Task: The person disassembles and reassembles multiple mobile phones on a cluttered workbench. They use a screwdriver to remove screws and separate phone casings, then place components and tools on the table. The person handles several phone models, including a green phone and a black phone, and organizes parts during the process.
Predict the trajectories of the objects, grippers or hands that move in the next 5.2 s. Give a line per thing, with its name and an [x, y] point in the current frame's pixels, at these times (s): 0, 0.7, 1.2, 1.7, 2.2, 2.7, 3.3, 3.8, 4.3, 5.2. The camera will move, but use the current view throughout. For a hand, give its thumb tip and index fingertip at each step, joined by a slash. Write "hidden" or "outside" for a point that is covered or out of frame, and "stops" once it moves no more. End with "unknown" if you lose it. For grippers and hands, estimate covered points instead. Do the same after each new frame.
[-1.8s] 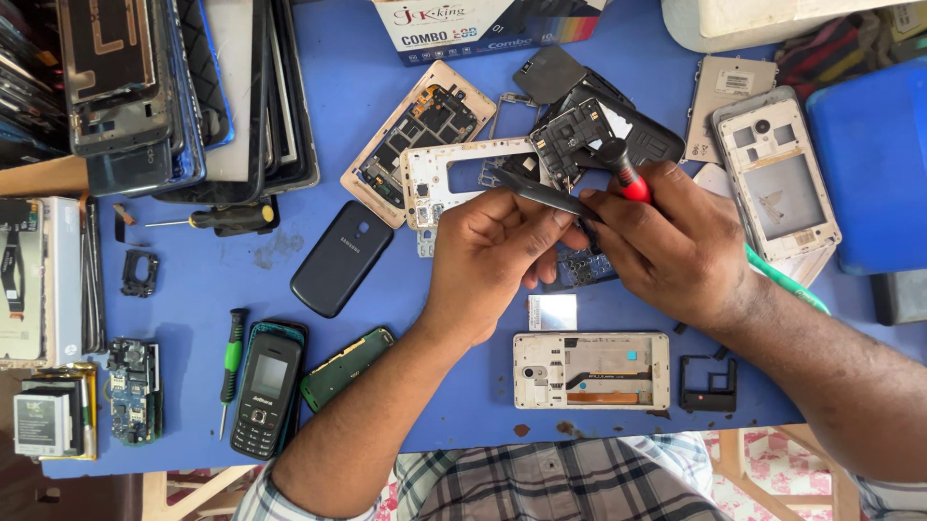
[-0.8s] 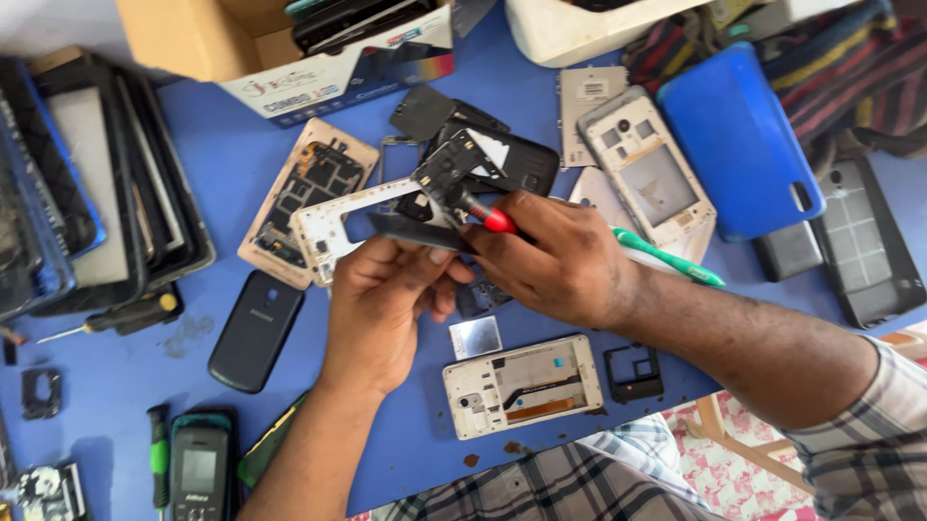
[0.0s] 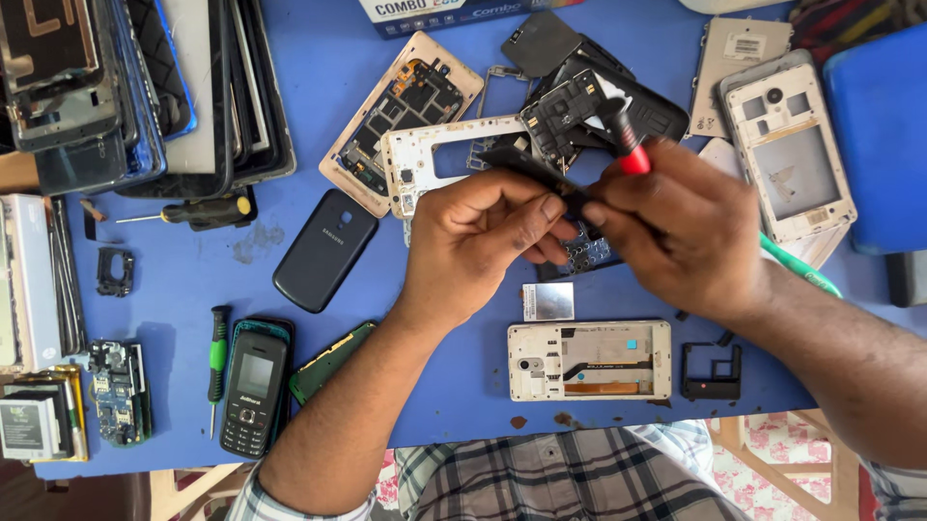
black phone back cover: [539, 177] [555, 187] [541, 213] [539, 216] [536, 216] [546, 233] [535, 226] [518, 214] [465, 197] [456, 187]
red and black screwdriver: [630, 152] [626, 146] [731, 123] [727, 196] [695, 220] [680, 163] [661, 174] [645, 190] [620, 142] [580, 221]
left hand: [551, 206]/[560, 208] [513, 181]/[527, 160] [514, 178]/[531, 171] [513, 178]/[529, 174] [516, 177]/[531, 183] [539, 202]/[535, 202] [529, 184]/[521, 185] [495, 161]/[522, 128] [419, 173]/[465, 71] [370, 146]/[485, 87]
right hand: [591, 207]/[604, 199] [599, 204]/[618, 200] [668, 167]/[774, 80] [620, 201]/[676, 170] [600, 195]/[599, 197] [593, 199]/[600, 201] [587, 215]/[590, 212] [627, 182]/[624, 168] [630, 153]/[614, 116] [579, 227]/[563, 180]

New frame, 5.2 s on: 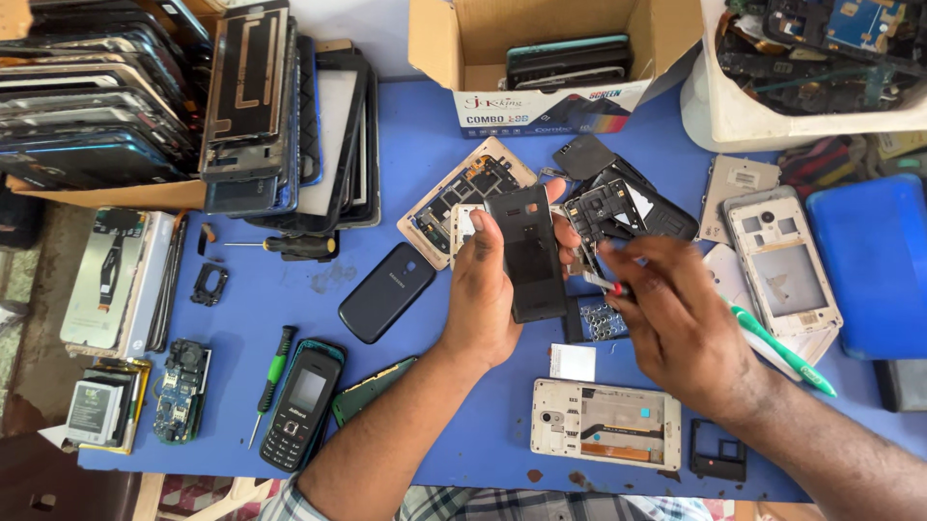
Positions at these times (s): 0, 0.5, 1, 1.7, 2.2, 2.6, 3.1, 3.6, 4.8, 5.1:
black phone back cover: [527, 253] [540, 252] [557, 258] [565, 267] [556, 277] [500, 277] [559, 279] [566, 261] stops
left hand: [474, 214]/[556, 186] [512, 224]/[571, 203] [526, 219]/[591, 207] [543, 231]/[596, 234] [529, 227]/[572, 246] [453, 206]/[543, 275] [558, 235]/[563, 247] [560, 228]/[567, 237] [558, 225]/[575, 233] [563, 223]/[580, 228]
right hand: [621, 297]/[613, 256] [616, 283]/[612, 254] [621, 281]/[607, 252] [618, 293]/[611, 269] [622, 292]/[622, 271] [629, 297]/[632, 275] [624, 296]/[624, 267] [610, 287]/[609, 257] [606, 292]/[601, 274] [619, 289]/[613, 275]

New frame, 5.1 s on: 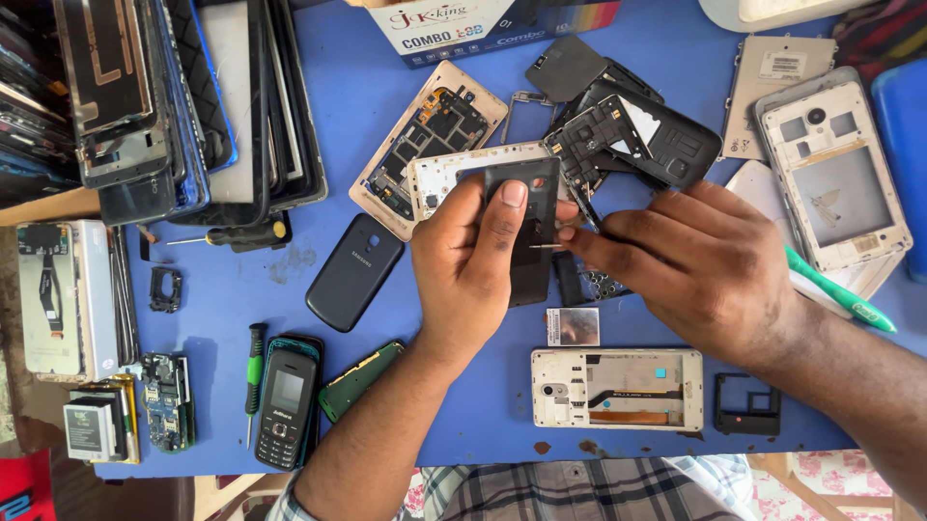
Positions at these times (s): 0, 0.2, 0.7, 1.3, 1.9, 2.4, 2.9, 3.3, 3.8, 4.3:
black phone back cover: [526, 232] [530, 230] [568, 247] [569, 255] [519, 211] [539, 226] [572, 248] [569, 267] [570, 277] [560, 232]
red and black screwdriver: [591, 247] [634, 249] [632, 260] [627, 279] [607, 335] [733, 205] [653, 293] [631, 303] [614, 317] [685, 289]
left hand: [515, 186]/[542, 185] [519, 189]/[542, 185] [553, 225]/[560, 208] [558, 220]/[549, 218] [491, 185]/[505, 167] [518, 201]/[519, 196] [564, 240]/[546, 252] [563, 237]/[541, 255] [563, 233]/[553, 236] [545, 190]/[535, 199]
right hand: [598, 252]/[587, 239] [597, 250]/[618, 226] [584, 244]/[599, 236] [592, 249]/[601, 246] [597, 295]/[572, 293] [685, 158]/[703, 148] [581, 246]/[591, 224] [593, 251]/[599, 237] [597, 279]/[591, 254] [631, 238]/[635, 235]

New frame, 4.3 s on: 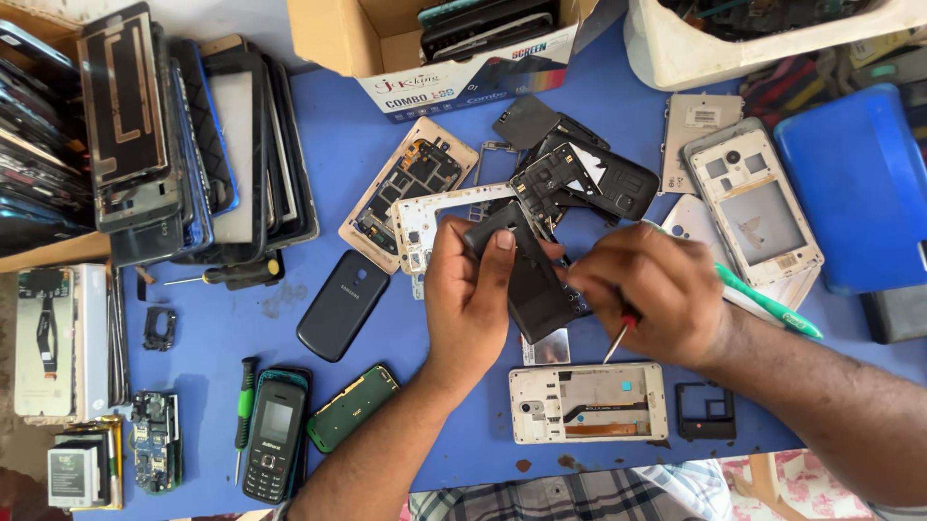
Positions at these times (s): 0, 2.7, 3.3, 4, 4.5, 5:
black phone back cover: [523, 272] [489, 227] [488, 266] [489, 269] [514, 276] [533, 288]
red and black screwdriver: [632, 318] hidden [619, 253] [613, 258] [596, 322] [587, 316]
left hand: [507, 236]/[500, 244] [498, 249]/[488, 213] [506, 263]/[500, 229] [492, 251]/[503, 233] [504, 260]/[525, 230] [526, 265]/[541, 245]
right hand: [585, 276]/[585, 273] [552, 274]/[565, 271] [581, 224]/[605, 228] [573, 234]/[594, 232] [544, 290]/[544, 268] [562, 293]/[554, 279]

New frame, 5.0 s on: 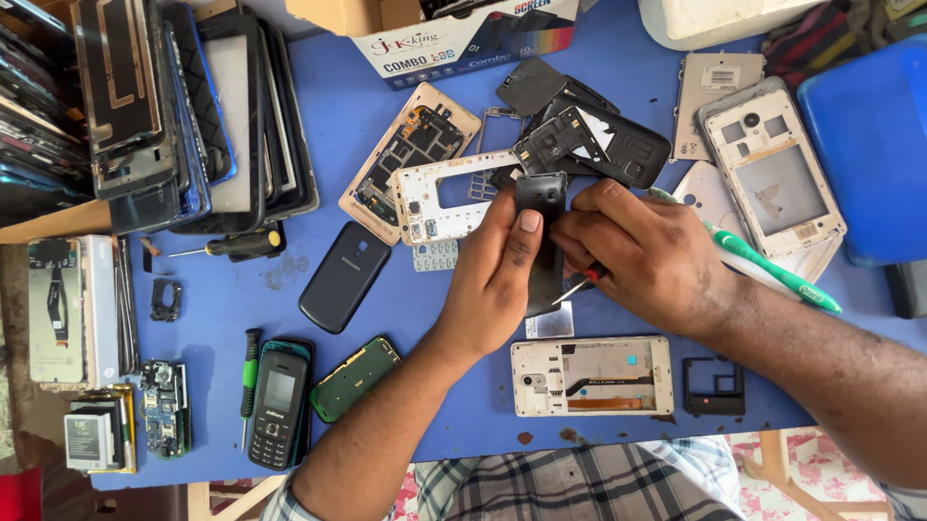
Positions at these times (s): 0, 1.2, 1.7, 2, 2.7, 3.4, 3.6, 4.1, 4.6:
black phone back cover: [540, 243] [525, 218] [514, 221] [521, 257] [251, 456] [267, 441] stops
red and black screwdriver: [598, 272] [630, 256] [665, 214] [656, 216] [634, 229] [631, 239] [630, 250] [600, 354] [559, 366]
phone body with green circuit board: [355, 378] [355, 378] [355, 378] [355, 378] [355, 378] [355, 378] [375, 391] [448, 385] [460, 358]
left hand: [532, 215]/[549, 198] [554, 237]/[541, 220] [565, 248]/[518, 216] [575, 286]/[478, 212] [282, 467]/[198, 454] [388, 453]/[328, 416] [380, 424]/[352, 394] [446, 440]/[395, 359] [435, 421]/[419, 324]
right hand: [571, 250]/[562, 232] [590, 210]/[597, 209] [618, 188]/[630, 188] [614, 193]/[628, 192] [596, 216]/[607, 213] [595, 216]/[602, 221] [582, 220]/[597, 228] [536, 362]/[543, 315] [544, 391]/[516, 321]

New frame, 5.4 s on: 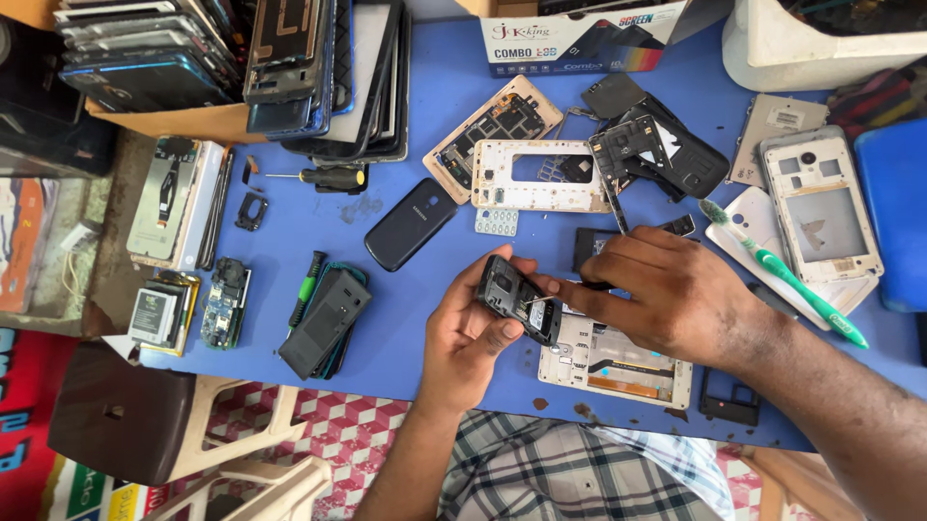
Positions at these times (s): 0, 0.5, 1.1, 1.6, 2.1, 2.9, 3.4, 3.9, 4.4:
red and black screwdriver: [591, 288] [586, 291] [594, 272] [580, 273] [590, 265] [635, 202] [633, 204] [653, 215] [661, 224]
phone body with green circuit board: [520, 300] [516, 298] [508, 301] [512, 293] [501, 259] [546, 116] [544, 136] [543, 132] [551, 129]
left hand: [519, 323]/[506, 251] [525, 324]/[507, 250] [539, 309]/[496, 254] [523, 292]/[486, 253] [491, 257]/[476, 236] [516, 107]/[526, 88] [518, 126]/[525, 116] [513, 125]/[539, 115] [510, 122]/[542, 116]
right hand: [590, 304]/[559, 291] [591, 305]/[561, 290] [602, 287]/[571, 258] [588, 295]/[577, 270] [590, 283]/[585, 262] [624, 208]/[621, 188] [624, 209]/[623, 181] [628, 206]/[633, 176] [635, 213]/[638, 184]

